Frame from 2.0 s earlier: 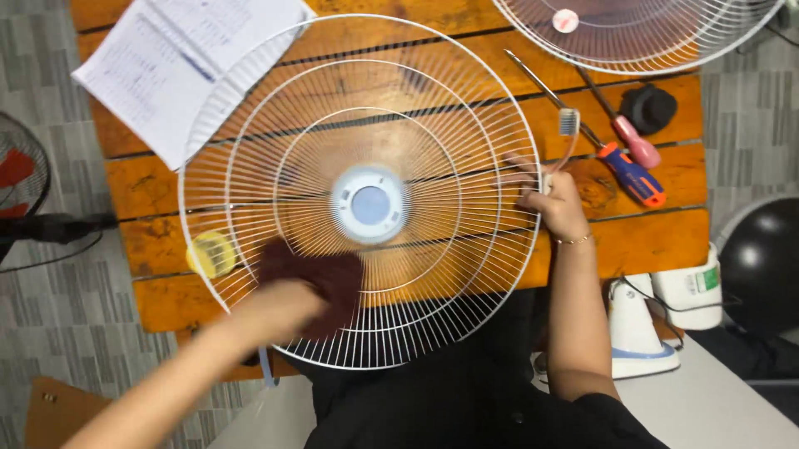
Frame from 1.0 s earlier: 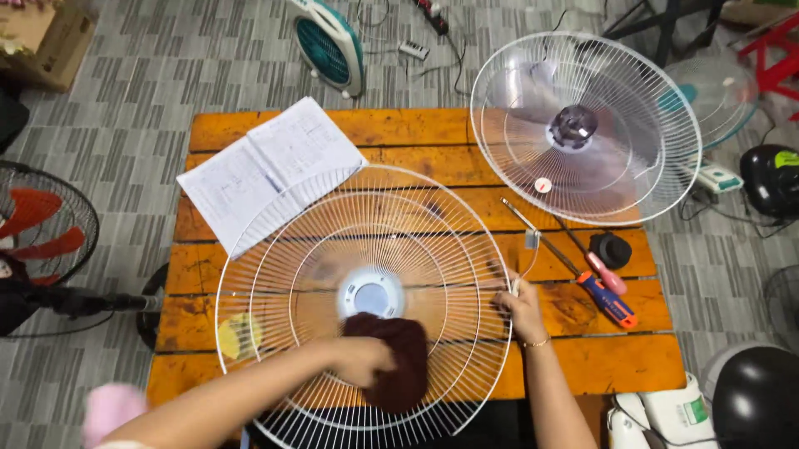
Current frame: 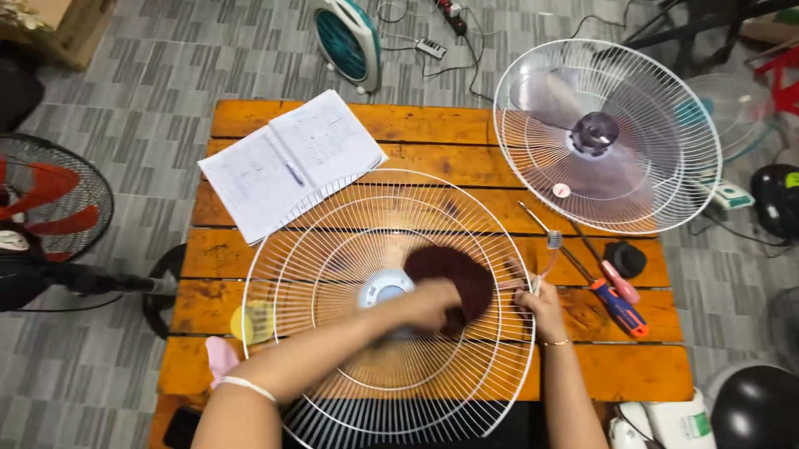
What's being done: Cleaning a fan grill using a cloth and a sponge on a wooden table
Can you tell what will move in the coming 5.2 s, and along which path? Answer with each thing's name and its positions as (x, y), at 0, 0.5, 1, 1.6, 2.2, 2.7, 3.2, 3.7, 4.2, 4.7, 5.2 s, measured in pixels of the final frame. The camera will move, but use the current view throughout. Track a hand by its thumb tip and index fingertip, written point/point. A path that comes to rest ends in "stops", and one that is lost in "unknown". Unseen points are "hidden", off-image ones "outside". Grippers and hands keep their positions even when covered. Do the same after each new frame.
white wire fan grill with pale blue hub: (388, 301) (390, 305) (393, 306) (394, 308) (390, 297) (389, 299) (395, 313) (394, 317) (391, 315) (390, 303) (393, 319)
dark maroon cloth: (452, 282) (396, 332) (324, 223) (444, 289) (296, 284) (379, 208) (467, 328) (331, 268) (476, 310) (315, 311) (448, 269)
left hand: (445, 315)/(458, 307) (381, 357)/(384, 361) (353, 254)/(348, 236) (486, 325)/(490, 318) (323, 323)/(322, 312) (381, 249)/(383, 221) (455, 367)/(461, 345) (323, 276)/(323, 254) (481, 355)/(483, 330) (302, 312)/(296, 314) (470, 304)/(466, 288)

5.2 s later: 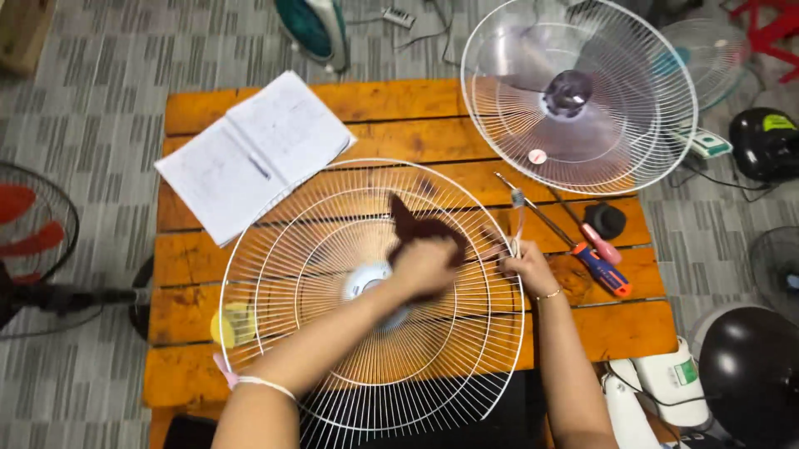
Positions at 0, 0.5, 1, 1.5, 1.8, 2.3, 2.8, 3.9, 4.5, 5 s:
dark maroon cloth: (427, 243) (364, 343) (357, 207) (451, 306) (375, 342) (322, 211) (456, 297) (415, 227) (333, 333) (412, 226)
left hand: (452, 276)/(446, 261) (357, 373)/(358, 360) (376, 243)/(374, 219) (452, 349)/(465, 329) (369, 375)/(370, 358) (350, 234)/(339, 217) (455, 340)/(459, 327) (435, 267)/(434, 246) (329, 354)/(319, 345) (440, 260)/(432, 247)
right hand: (489, 272)/(491, 259) (497, 271)/(485, 253) (492, 276)/(496, 263) (498, 267)/(497, 255) (500, 270)/(497, 259) (491, 270)/(496, 260) (501, 259)/(501, 250) stops

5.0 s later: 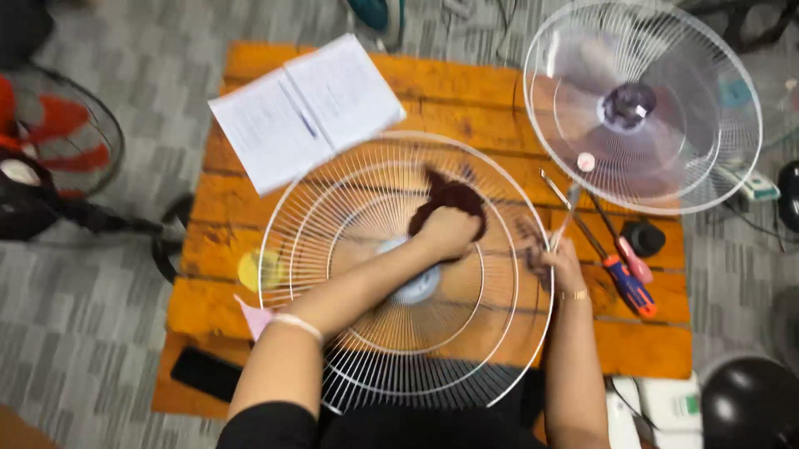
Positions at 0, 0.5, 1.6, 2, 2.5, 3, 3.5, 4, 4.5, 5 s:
dark maroon cloth: (449, 210) (404, 330) (514, 286) (357, 367) (337, 196) (470, 288) (338, 332) (360, 194) (429, 185) (493, 358)
left hand: (472, 247)/(465, 234) (403, 373)/(404, 355) (530, 330)/(525, 318) (366, 404)/(361, 391) (380, 161)/(380, 168) (526, 354)/(529, 342) (363, 373)/(355, 365) (376, 250)/(384, 194) (456, 197)/(447, 180) (497, 394)/(504, 369)
right hand: (532, 261)/(536, 253) (528, 268)/(528, 254) (531, 265)/(534, 253) (520, 263)/(520, 243) (518, 268)/(522, 253) (531, 262)/(536, 253) (525, 261)/(525, 243) (532, 263)/(523, 241) (526, 268)/(533, 261) (534, 258)/(541, 253)

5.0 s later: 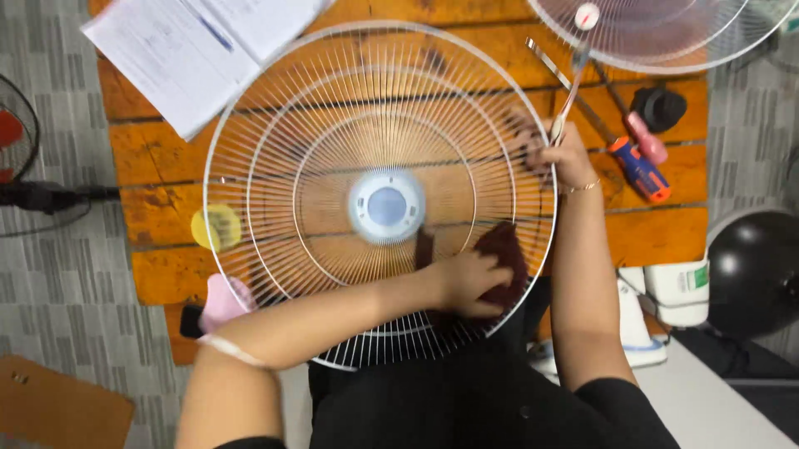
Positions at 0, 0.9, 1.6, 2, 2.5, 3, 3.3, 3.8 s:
white wire fan grill with pale blue hub: (385, 201) (394, 200) (394, 200) (394, 200) (394, 200) (394, 200) (394, 200) (409, 201)
dark maroon cloth: (487, 277) (318, 244) (318, 244) (318, 244) (318, 244) (318, 244) (295, 240) (381, 68)
toothbrush: (568, 100) hidden (634, 168) (532, 208) outside (249, 251) (263, 180) (279, 91)
pink face mask: hidden (290, 302) (497, 193) (471, 225) outside stops
left hand: (495, 311)/(500, 284) outside (510, 358)/(507, 360) (396, 298)/(406, 263) (212, 273)/(184, 246) (235, 259)/(298, 222) (139, 140)/(161, 125) (283, 93)/(280, 110)
right hand: (525, 158)/(534, 150) (469, 185)/(446, 186) (524, 226)/(514, 211) (500, 230)/(510, 226) outside (316, 295)/(305, 264) (337, 288)/(288, 245) (368, 106)/(391, 40)

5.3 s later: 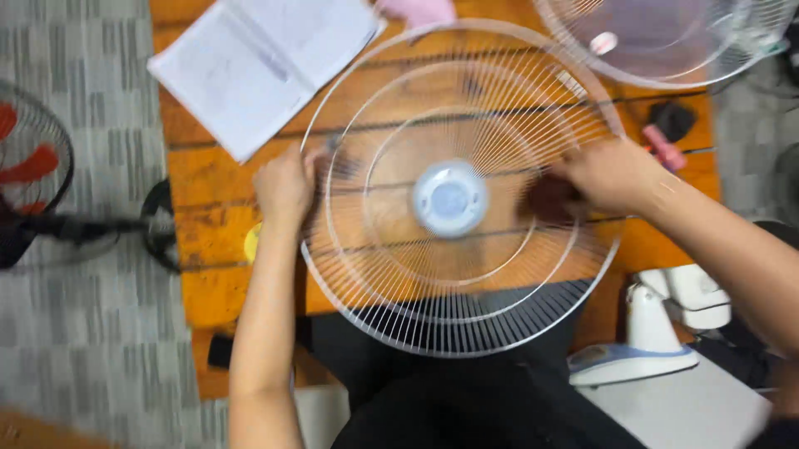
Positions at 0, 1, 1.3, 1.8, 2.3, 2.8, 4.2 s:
white wire fan grill with pale blue hub: (454, 195) (457, 217) (461, 214) (451, 212) (443, 208) (416, 212) (421, 208)
dark maroon cloth: (553, 197) (509, 106) (524, 262) (501, 267) (510, 246) (510, 246) (528, 264)
toothbrush: (320, 152) (321, 156) (320, 144) (416, 189) (415, 202) (389, 230) (486, 260)
left hand: (314, 158)/(302, 164) (318, 163)/(310, 172) (325, 151)/(307, 149) (435, 203)/(448, 197) (436, 225)/(444, 199) (426, 244)/(417, 206) (483, 278)/(485, 262)
right hand: (565, 202)/(563, 183) (501, 111)/(511, 94) (523, 265)/(528, 245) (486, 258)/(478, 220) (573, 179)/(599, 137) (527, 143)/(538, 96) (547, 155)/(561, 112)

